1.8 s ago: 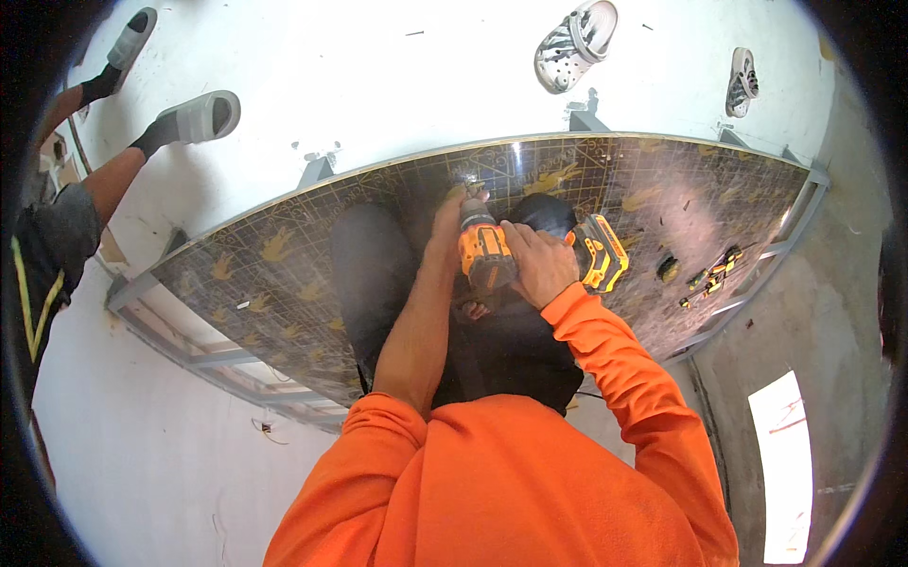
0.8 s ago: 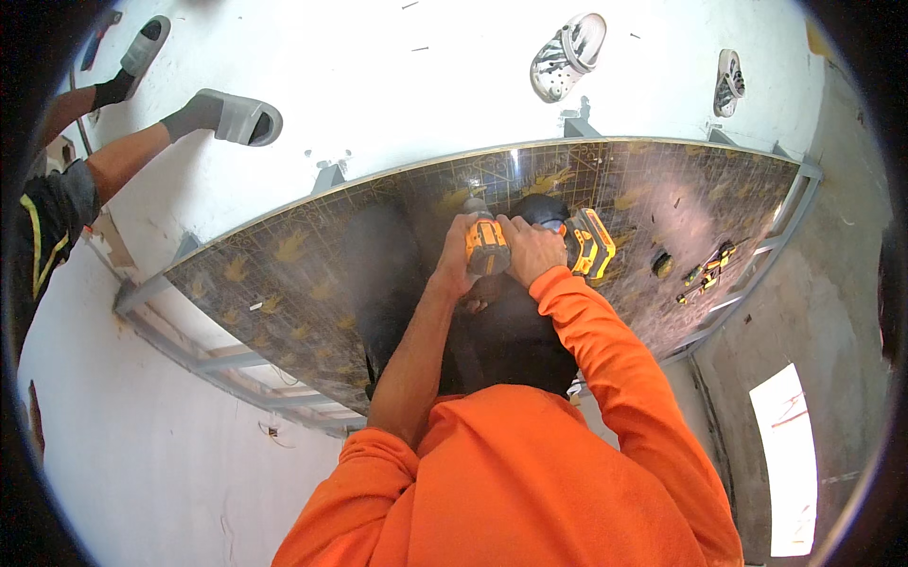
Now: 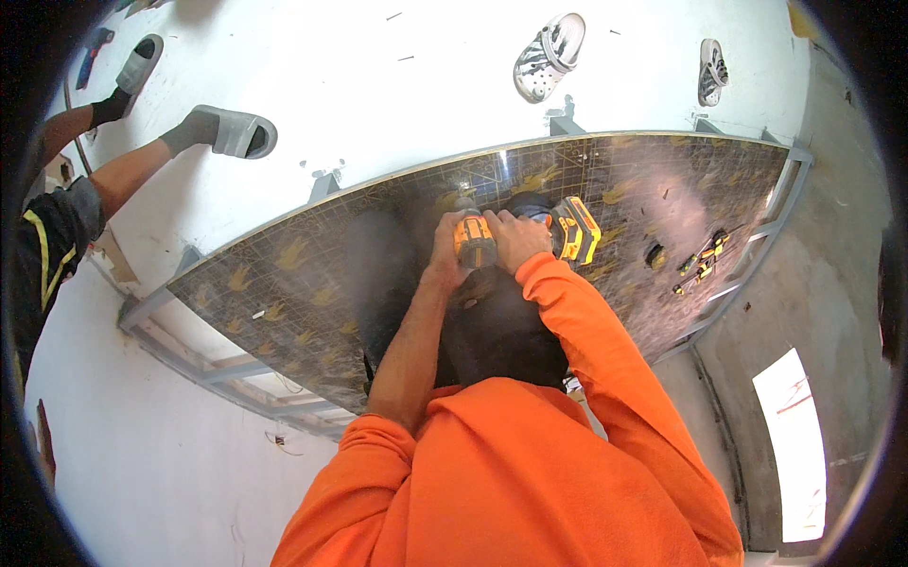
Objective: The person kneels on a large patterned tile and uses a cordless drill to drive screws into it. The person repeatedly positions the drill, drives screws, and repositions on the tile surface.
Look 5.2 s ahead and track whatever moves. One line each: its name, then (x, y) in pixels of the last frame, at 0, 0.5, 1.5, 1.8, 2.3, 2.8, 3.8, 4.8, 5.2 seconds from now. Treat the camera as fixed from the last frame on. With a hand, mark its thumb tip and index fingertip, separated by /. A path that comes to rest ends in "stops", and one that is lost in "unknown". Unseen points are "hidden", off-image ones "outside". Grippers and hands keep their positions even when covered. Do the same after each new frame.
yellow and black cordless drill: (478, 238) (474, 234) (470, 170) (463, 164) (469, 160) (496, 162) (502, 235) (481, 240) (478, 241)
left hand: (460, 212)/(476, 218) (455, 206)/(474, 211) (454, 202)/(448, 194) (445, 196)/(439, 183) (439, 193)/(437, 176) (438, 192)/(438, 174) (467, 184)/(479, 184) (464, 218)/(483, 216) (461, 215)/(480, 218)
right hand: (496, 242)/(494, 219) (494, 230)/(488, 211) (491, 185)/(489, 161) (482, 178)/(488, 162) (493, 174)/(488, 157) (514, 184)/(510, 160) (520, 227)/(491, 202) (500, 230)/(491, 211) (500, 232)/(491, 212)

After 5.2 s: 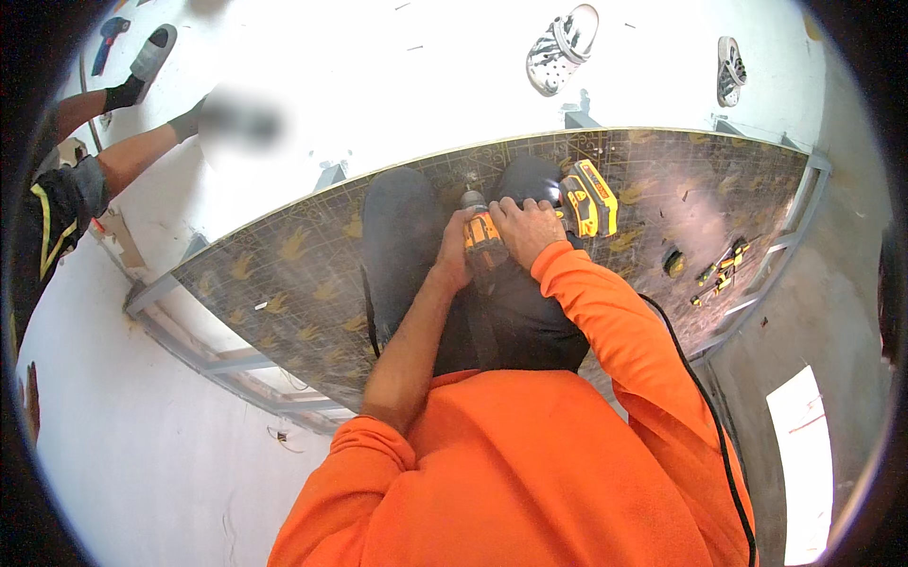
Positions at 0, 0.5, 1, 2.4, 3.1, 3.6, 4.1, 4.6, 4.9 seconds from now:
yellow and black cordless drill: (485, 235) (486, 227) (527, 237) (496, 138) (499, 155) (507, 174) (515, 252) (543, 238) (539, 232)
left hand: (468, 207)/(488, 212) (465, 202)/(491, 207) (455, 190)/(459, 202) (458, 152)/(465, 136) (439, 139)/(444, 122) (456, 145)/(454, 143) (471, 173)/(472, 183) (462, 192)/(472, 157) (450, 151)/(440, 123)
right hand: (509, 226)/(500, 205) (508, 217)/(501, 198) (538, 248)/(530, 207) (504, 174)/(517, 149) (517, 181)/(513, 152) (532, 193)/(512, 159) (538, 250)/(515, 220) (562, 251)/(556, 209) (556, 246)/(554, 205)

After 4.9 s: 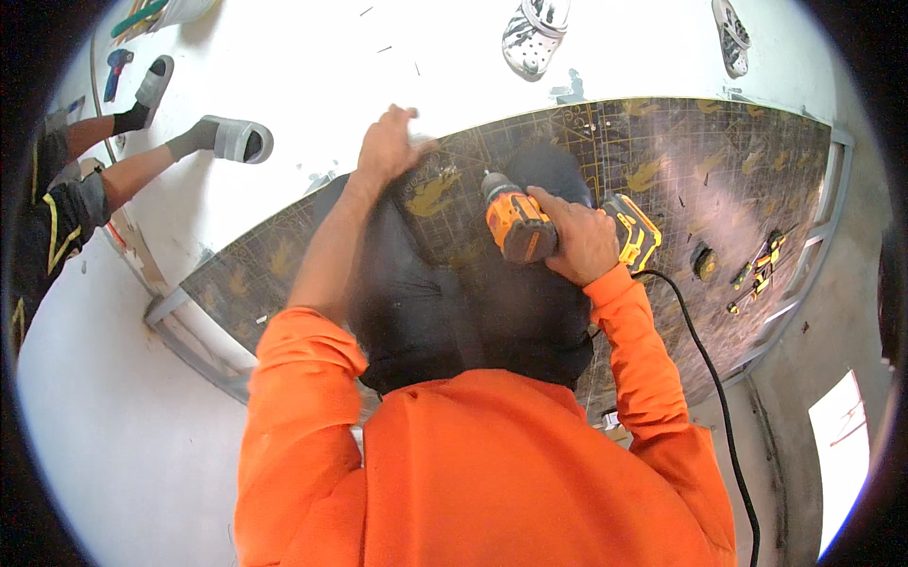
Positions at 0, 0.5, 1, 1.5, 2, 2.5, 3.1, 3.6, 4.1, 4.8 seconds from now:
yellow and black cordless drill: (522, 223) (531, 225) (535, 229) (536, 258) (532, 255) (495, 250) (440, 190) (507, 206) (507, 228) (494, 226)
small metal screw: hidden hidden (450, 167) (475, 193) (474, 189) hidden hidden hidden hidden hidden
left hand: (429, 149)/(415, 120) (460, 164)/(452, 121) (445, 173)/(446, 162) (462, 186)/(468, 184) (464, 184)/(477, 191) (475, 188)/(489, 187) (411, 137)/(427, 137) (459, 152)/(477, 150) (467, 175)/(482, 176) (469, 173)/(482, 173)
right hand: (547, 240)/(536, 188) (550, 236)/(536, 189) (550, 237)/(547, 194) (540, 264)/(538, 231) (541, 262)/(534, 227) (529, 265)/(507, 217) (443, 229)/(441, 189) (512, 229)/(500, 187) (519, 242)/(503, 198) (511, 230)/(502, 194)

